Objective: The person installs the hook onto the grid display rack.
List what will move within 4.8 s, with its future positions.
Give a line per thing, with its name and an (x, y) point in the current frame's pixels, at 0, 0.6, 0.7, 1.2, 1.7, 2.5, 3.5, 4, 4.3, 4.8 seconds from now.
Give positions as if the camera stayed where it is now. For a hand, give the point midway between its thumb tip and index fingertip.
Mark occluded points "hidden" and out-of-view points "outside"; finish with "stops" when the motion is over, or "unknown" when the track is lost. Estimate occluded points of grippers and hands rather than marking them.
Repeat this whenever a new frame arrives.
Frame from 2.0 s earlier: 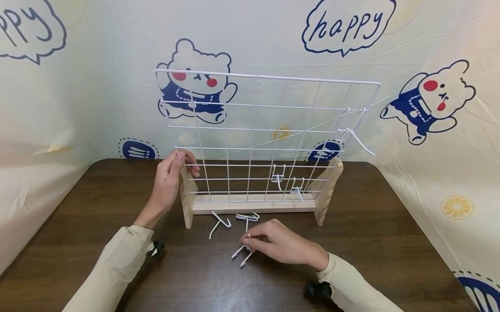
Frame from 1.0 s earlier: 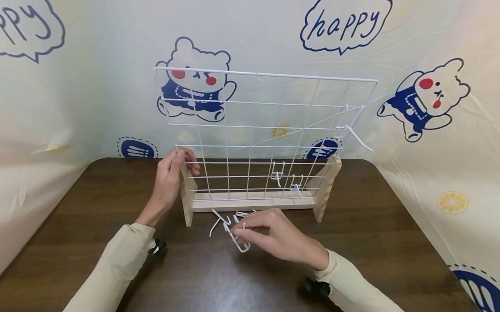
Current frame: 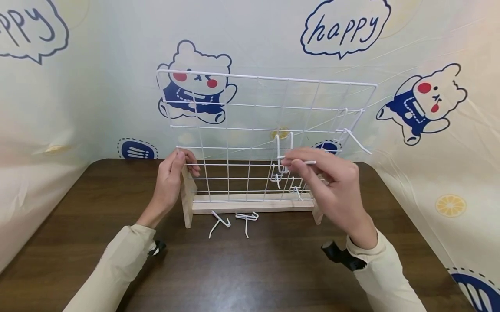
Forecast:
white wire hook: (287, 157) (299, 126) (298, 123) (295, 125) stops
right hand: (282, 162) (295, 128) (295, 125) (286, 139) (291, 148) (272, 174) (239, 209) (239, 215) (237, 219) (235, 223)

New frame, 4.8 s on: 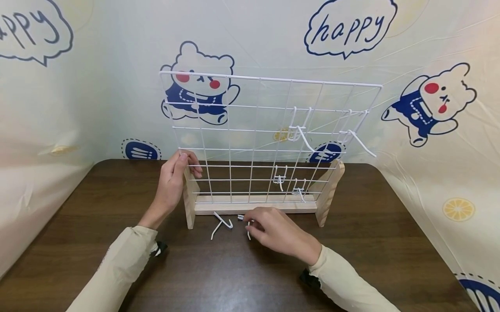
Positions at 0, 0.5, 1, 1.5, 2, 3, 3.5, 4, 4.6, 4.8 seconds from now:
white wire hook: (246, 219) (247, 219) (246, 219) (245, 222) (248, 222) (246, 229) stops
right hand: (237, 224) (237, 233) (241, 239) (248, 235) (252, 233) (240, 215) (236, 226) stops

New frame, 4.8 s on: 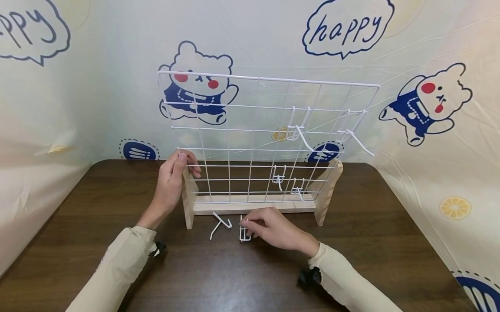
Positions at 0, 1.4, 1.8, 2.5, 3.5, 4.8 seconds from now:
white wire hook: (245, 230) (244, 207) (242, 189) (238, 175) stops
right hand: (235, 229) (235, 209) (230, 196) (226, 184) (220, 194) (204, 230)

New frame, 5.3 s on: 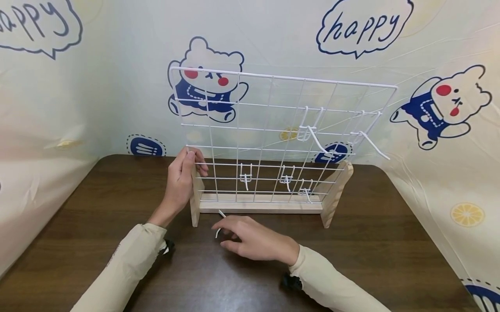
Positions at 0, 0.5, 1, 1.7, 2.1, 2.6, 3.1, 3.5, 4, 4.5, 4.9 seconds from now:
white wire hook: (224, 220) (226, 220) (227, 221) (225, 224) (235, 237) (238, 236) (238, 238) (236, 240) (233, 242) (232, 242) (228, 237)
right hand: (209, 237) (209, 240) (214, 241) (214, 240) (222, 227) (233, 224) (228, 240) (225, 241) (222, 243) (217, 243) (215, 243)

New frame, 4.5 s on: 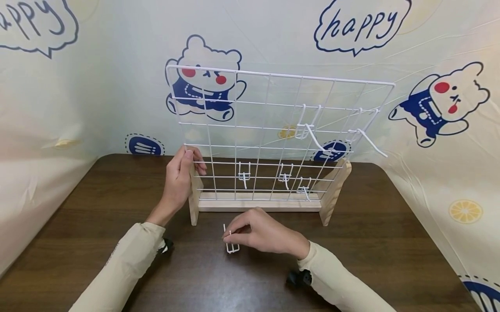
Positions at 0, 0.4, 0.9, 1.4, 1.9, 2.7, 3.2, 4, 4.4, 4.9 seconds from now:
white wire hook: (230, 240) (226, 236) (222, 240) (225, 231) (227, 211) (225, 165) (214, 135) (217, 115) stops
right hand: (216, 242) (214, 242) (213, 242) (220, 235) (220, 224) (212, 176) (198, 146) (198, 122) (196, 118) (201, 135)

